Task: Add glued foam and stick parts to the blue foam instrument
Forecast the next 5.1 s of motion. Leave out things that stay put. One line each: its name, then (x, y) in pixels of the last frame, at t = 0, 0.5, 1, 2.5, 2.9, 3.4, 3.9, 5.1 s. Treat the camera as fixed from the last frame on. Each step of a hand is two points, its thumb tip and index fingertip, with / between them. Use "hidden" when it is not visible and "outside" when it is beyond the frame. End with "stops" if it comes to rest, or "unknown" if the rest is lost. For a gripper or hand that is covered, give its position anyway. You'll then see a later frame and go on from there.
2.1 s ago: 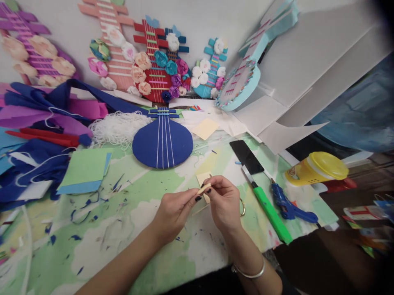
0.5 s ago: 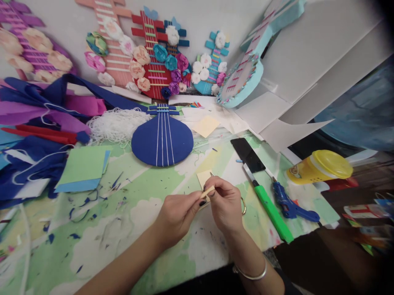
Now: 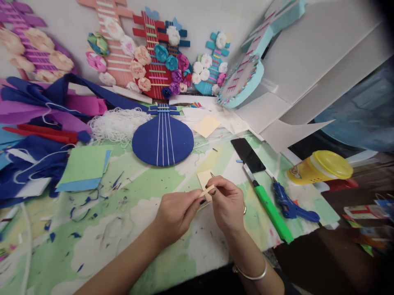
cream paper-wrapped stick: (207, 190) (208, 194) (208, 193) (201, 195) (201, 195) (204, 196) (204, 195) (208, 185)
left hand: (200, 200)/(207, 195) (201, 202)/(208, 198) (201, 202)/(208, 198) (201, 199)/(205, 196) (200, 200)/(203, 197) (203, 202)/(206, 200) (202, 202)/(206, 202) (196, 192)/(200, 191)
right hand: (209, 187)/(209, 187) (211, 188)/(213, 190) (211, 188)/(214, 188) (216, 183)/(212, 187) (216, 184)/(213, 186) (217, 184)/(212, 189) (217, 184)/(212, 188) (220, 181)/(221, 180)

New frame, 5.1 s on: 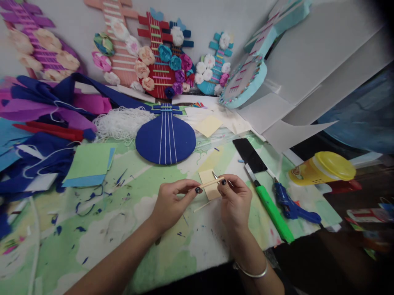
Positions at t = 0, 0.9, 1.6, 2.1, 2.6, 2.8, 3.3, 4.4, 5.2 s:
cream paper-wrapped stick: (210, 184) (210, 187) (210, 189) (207, 189) (210, 186) (211, 189) (206, 189) (197, 179) (201, 169)
blue foam instrument: (166, 137) (166, 137) (166, 137) (166, 137) (166, 137) (166, 137) (166, 137) (167, 139) (154, 203)
left hand: (198, 189)/(202, 189) (195, 182)/(196, 182) (198, 197)/(202, 198) (184, 179)/(185, 182) (202, 188)/(205, 193) (204, 194)/(211, 199) (204, 193)/(207, 200) (155, 151)/(139, 146) (97, 234)/(99, 207)
right hand: (222, 180)/(222, 179) (225, 177)/(226, 178) (222, 179)/(222, 179) (221, 178)/(220, 178) (219, 180)/(219, 180) (218, 181)/(217, 182) (213, 182)/(207, 179) (199, 190)/(200, 188) (213, 183)/(213, 174)

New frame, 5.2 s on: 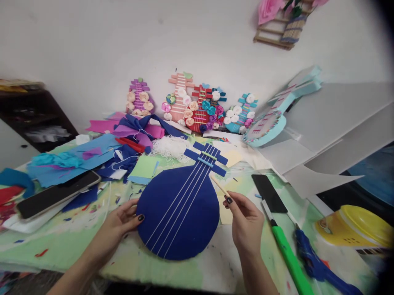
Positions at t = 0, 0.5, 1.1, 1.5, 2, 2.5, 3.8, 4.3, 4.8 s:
cream paper-wrapped stick: (220, 188) (209, 179) (210, 180) (208, 181) stops
blue foam instrument: (181, 206) (179, 212) (179, 213) (179, 213) (179, 213) stops
left hand: (146, 214)/(147, 198) (142, 222)/(142, 208) (141, 223)/(140, 211) (139, 226)/(138, 212) (137, 227)/(137, 213) stops
right hand: (228, 200)/(229, 193) (219, 187)/(218, 184) (215, 185)/(216, 181) (213, 186)/(213, 182) (212, 185)/(211, 183) stops

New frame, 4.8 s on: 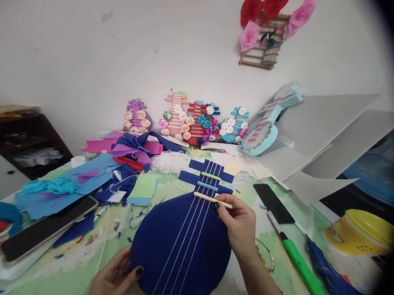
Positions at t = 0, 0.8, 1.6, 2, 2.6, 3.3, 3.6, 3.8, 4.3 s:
cream paper-wrapped stick: (213, 200) (219, 211) (221, 226) (213, 225) (212, 223) (210, 222) (212, 223) (214, 225) (215, 226)
blue foam instrument: (183, 238) (177, 205) stops
gold scissors: (264, 255) (264, 255) (264, 255) (264, 255) (255, 242) (267, 243) (231, 256) (229, 256) (227, 252)
left hand: (139, 261)/(136, 244) (168, 212)/(165, 199) (216, 226)/(220, 228) (213, 224)/(216, 227) (209, 224)/(211, 225) (208, 223)/(210, 223) (212, 225)/(212, 225) (213, 227)/(213, 226) (215, 229)/(213, 227)
right hand: (217, 203)/(216, 202) (224, 213)/(222, 212) (223, 226)/(219, 225) (244, 236)/(245, 232) (263, 259)/(267, 264) (259, 256)/(258, 253) (221, 275)/(235, 276) (217, 267)/(232, 269) (218, 263)/(232, 266)

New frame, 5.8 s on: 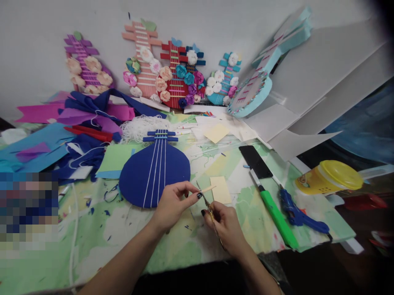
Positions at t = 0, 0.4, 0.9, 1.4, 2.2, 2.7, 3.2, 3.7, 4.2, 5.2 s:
cream paper-wrapped stick: (199, 192) (198, 192) (197, 193) (191, 192) (187, 193) stops
gold scissors: (210, 211) (210, 210) (209, 209) (215, 207) (211, 204) stops
right hand: (204, 212)/(215, 221) (204, 212)/(216, 222) (201, 213)/(217, 221) (206, 209)/(221, 220) (202, 213)/(217, 214) (199, 216)/(216, 215) (200, 216)/(217, 216) (203, 212)/(219, 212) stops

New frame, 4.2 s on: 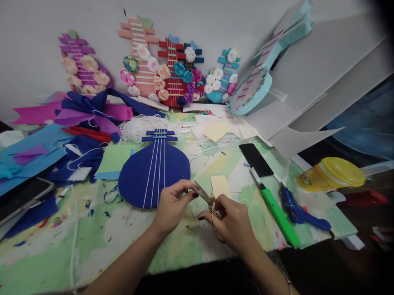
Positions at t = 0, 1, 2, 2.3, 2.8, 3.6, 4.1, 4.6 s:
cream paper-wrapped stick: (187, 193) (186, 193) (190, 195) (191, 195) (191, 196) (193, 196) (172, 192) (146, 186)
gold scissors: (211, 202) (213, 204) (217, 202) (216, 202) (217, 202) (219, 201) (230, 186) (230, 196)
left hand: (197, 191)/(199, 192) (196, 191)/(197, 189) (200, 194)/(199, 191) (202, 196)/(199, 194) (202, 196)/(198, 194) (203, 196)/(199, 194) (200, 195)/(200, 197) (145, 179)/(149, 177)
right hand: (201, 212)/(217, 215) (203, 215)/(219, 212) (210, 211)/(225, 208) (210, 211)/(224, 207) (210, 210)/(225, 208) (214, 210)/(228, 208) (241, 186)/(242, 193) (185, 166)/(186, 158)

